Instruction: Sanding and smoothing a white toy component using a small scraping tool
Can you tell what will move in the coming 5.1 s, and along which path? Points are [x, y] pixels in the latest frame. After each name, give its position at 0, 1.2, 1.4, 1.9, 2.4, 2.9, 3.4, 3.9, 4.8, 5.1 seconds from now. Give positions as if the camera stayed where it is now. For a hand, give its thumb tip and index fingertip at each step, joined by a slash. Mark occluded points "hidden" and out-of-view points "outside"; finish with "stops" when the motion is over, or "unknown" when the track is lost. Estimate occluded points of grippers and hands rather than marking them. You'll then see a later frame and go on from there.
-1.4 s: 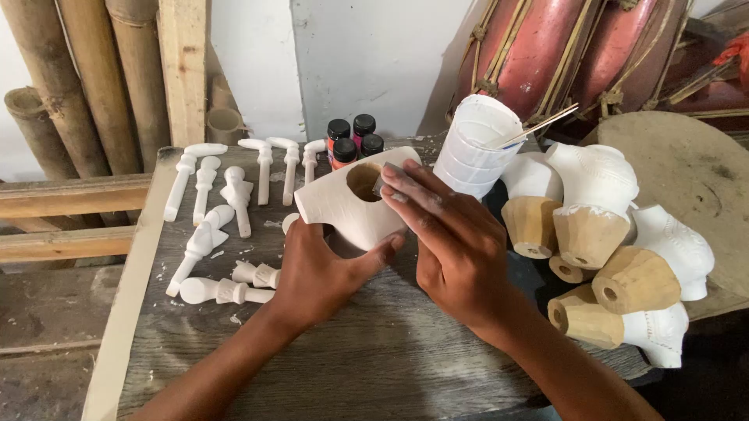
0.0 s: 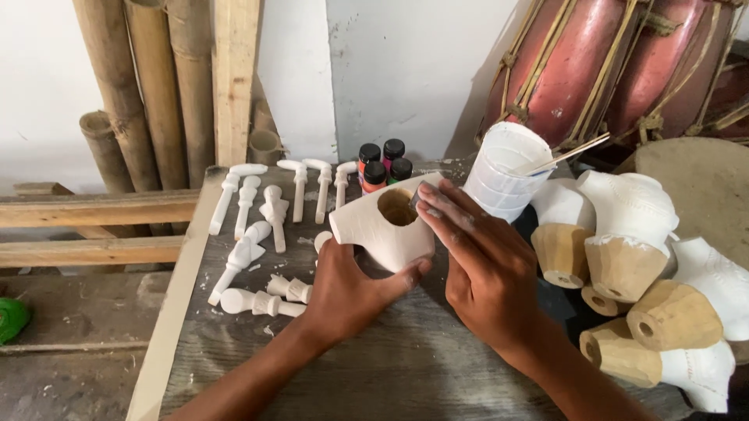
small grey piece of sandpaper: [415, 202] [405, 214] [422, 200] [408, 214] [429, 193] [410, 209] [426, 194] [407, 216] [420, 206] [423, 204]
left hand: [425, 261]/[403, 225] [424, 260]/[397, 214] [426, 262]/[395, 221] [426, 262]/[399, 213] [429, 264]/[397, 230] [425, 259]/[398, 214] [429, 261]/[392, 216] [426, 262]/[403, 240] [426, 260]/[406, 219] [424, 260]/[397, 210]
right hand: [458, 227]/[419, 203] [447, 237]/[410, 215] [461, 224]/[426, 202] [442, 231]/[414, 217] [466, 216]/[433, 196] [457, 235]/[415, 212] [464, 222]/[430, 198] [442, 243]/[415, 222] [458, 238]/[423, 211] [460, 233]/[425, 209]

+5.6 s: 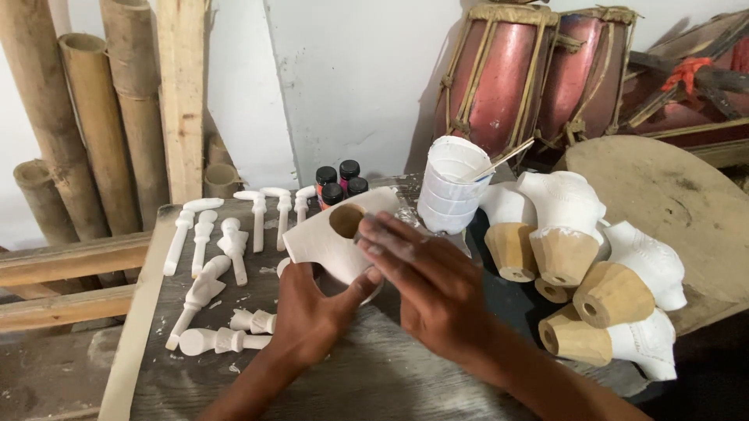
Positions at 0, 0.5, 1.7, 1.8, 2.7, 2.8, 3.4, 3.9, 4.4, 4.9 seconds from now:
small grey piece of sandpaper: [359, 235] [371, 217] [358, 245] [373, 224] [370, 227] [369, 227] [364, 233] [370, 223] [361, 238] [375, 221]
left hand: [380, 267]/[367, 241] [379, 268]/[362, 234] [377, 275]/[352, 236] [385, 276]/[350, 239] [386, 274]/[355, 253] [382, 276]/[351, 236] [380, 273]/[345, 239] [385, 272]/[349, 226] [381, 275]/[352, 239] [383, 271]/[352, 233]
right hand: [388, 267]/[361, 241] [412, 248]/[374, 222] [385, 266]/[361, 255] [417, 244]/[376, 228] [402, 245]/[377, 233] [407, 252]/[372, 234] [409, 253]/[370, 243] [413, 239]/[379, 230] [420, 259]/[369, 249] [416, 243]/[375, 228]

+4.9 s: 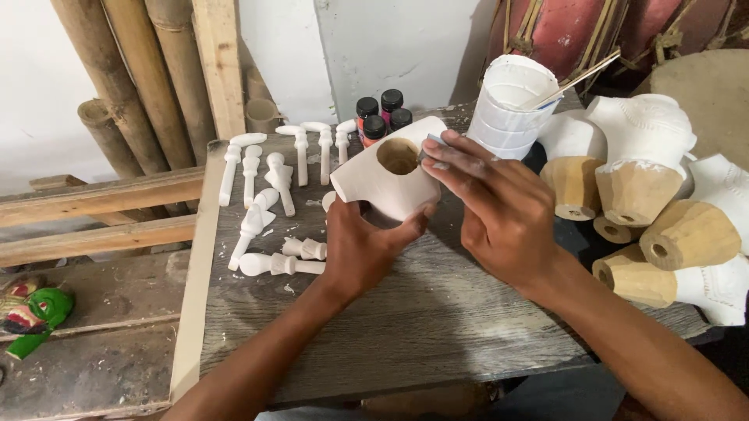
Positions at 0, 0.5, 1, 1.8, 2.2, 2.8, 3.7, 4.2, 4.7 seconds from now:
small grey piece of sandpaper: [425, 151] [413, 163] [417, 154] [407, 175] [403, 172] [410, 163] [396, 179] [408, 163] [403, 164]
left hand: [430, 206]/[397, 167] [429, 208]/[394, 166] [431, 206]/[392, 165] [423, 212]/[401, 194] [427, 210]/[394, 167] [428, 207]/[393, 165] [422, 210]/[394, 168] [427, 210]/[389, 157] [427, 208]/[394, 159]
right hand: [470, 175]/[425, 160] [460, 186]/[421, 174] [462, 177]/[425, 164] [455, 191]/[418, 185] [448, 196]/[407, 182] [457, 183]/[412, 170] [445, 214]/[400, 192] [443, 184]/[413, 170] [455, 186]/[410, 173]

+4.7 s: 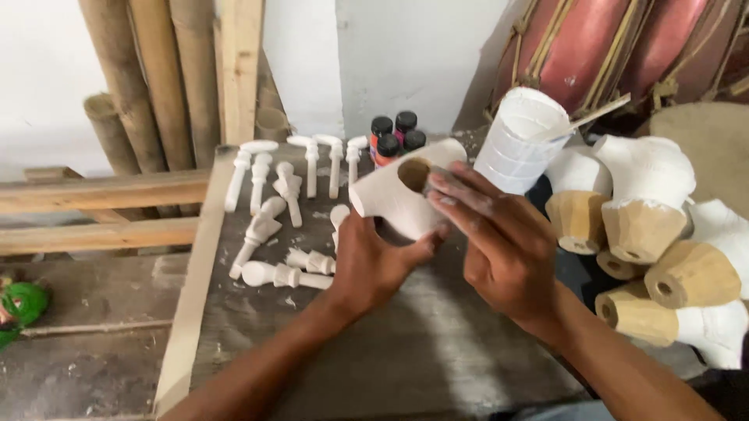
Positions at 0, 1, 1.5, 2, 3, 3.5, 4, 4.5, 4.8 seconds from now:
left hand: [445, 229]/[413, 178] [442, 232]/[411, 189] [443, 231]/[408, 185] [443, 228]/[414, 179] [442, 229]/[410, 179] [439, 230]/[414, 190] [439, 230]/[411, 199] [444, 229]/[406, 184] [445, 230]/[414, 194]
right hand: [478, 209]/[434, 193] [475, 205]/[436, 182] [476, 203]/[438, 186] [468, 202]/[438, 184] [474, 195]/[442, 177] [456, 214]/[431, 202] [452, 216]/[436, 202] [474, 197]/[447, 184] [464, 210]/[441, 195]

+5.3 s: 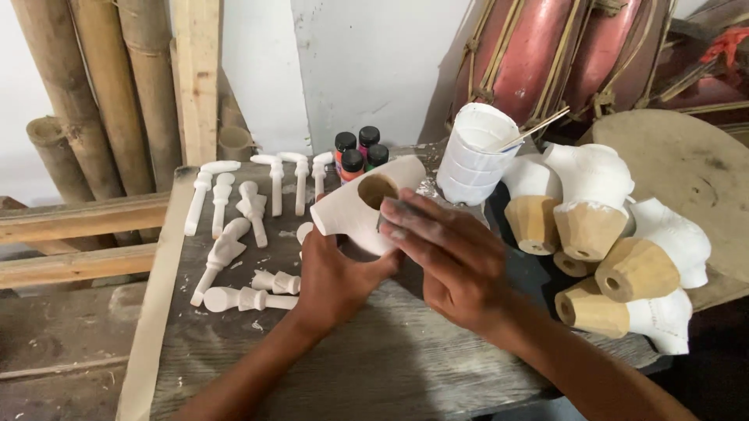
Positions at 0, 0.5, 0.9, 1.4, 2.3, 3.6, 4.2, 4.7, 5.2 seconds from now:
small grey piece of sandpaper: [383, 219] [399, 197] [384, 213] [404, 188] [395, 197] [404, 184] [401, 191] [386, 206] [403, 186]
left hand: [398, 245]/[369, 209] [410, 245]/[374, 196] [396, 245]/[372, 209] [413, 240]/[377, 199] [409, 241]/[379, 203] [408, 242]/[371, 200] [410, 243]/[376, 201] [406, 245]/[381, 227] [411, 245]/[376, 213]
right hand: [418, 243]/[386, 226] [426, 228]/[404, 205] [426, 251]/[388, 224] [441, 204]/[409, 192] [440, 212]/[402, 207] [451, 202]/[408, 188] [440, 209]/[410, 198] [426, 223]/[396, 213] [447, 207]/[408, 194]

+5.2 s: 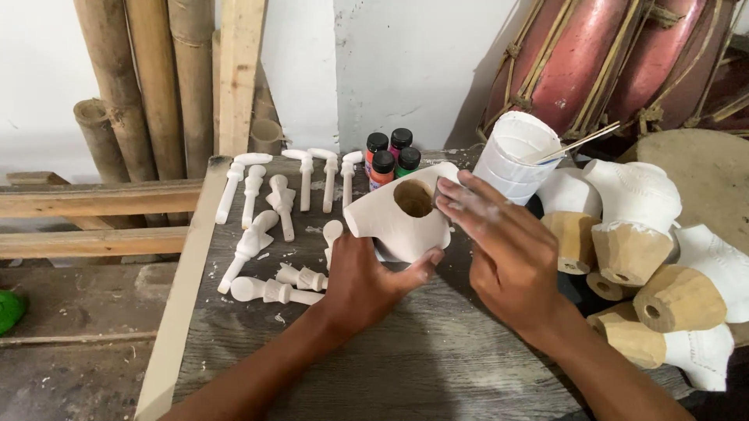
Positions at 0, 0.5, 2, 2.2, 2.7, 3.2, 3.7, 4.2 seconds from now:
white wooden puppet torso: [401, 215] [395, 210] [391, 206] [395, 208] [416, 223] [403, 203] [404, 198] [435, 221]
small grey piece of sandpaper: [438, 193] [416, 222] [409, 208] [416, 203] [505, 195] [449, 208] [411, 210] hidden
left hand: [439, 253]/[404, 217] [428, 258]/[412, 237] [426, 247]/[397, 253] [435, 250]/[395, 262] [449, 267]/[402, 193] [440, 254]/[381, 174] [419, 246]/[400, 198] [448, 266]/[420, 209]
right hand: [482, 217]/[443, 202] [450, 242]/[432, 234] [458, 222]/[418, 216] [467, 226]/[427, 211] [533, 194]/[511, 170] [449, 216]/[453, 206] [435, 214]/[411, 208] [462, 210]/[446, 207]

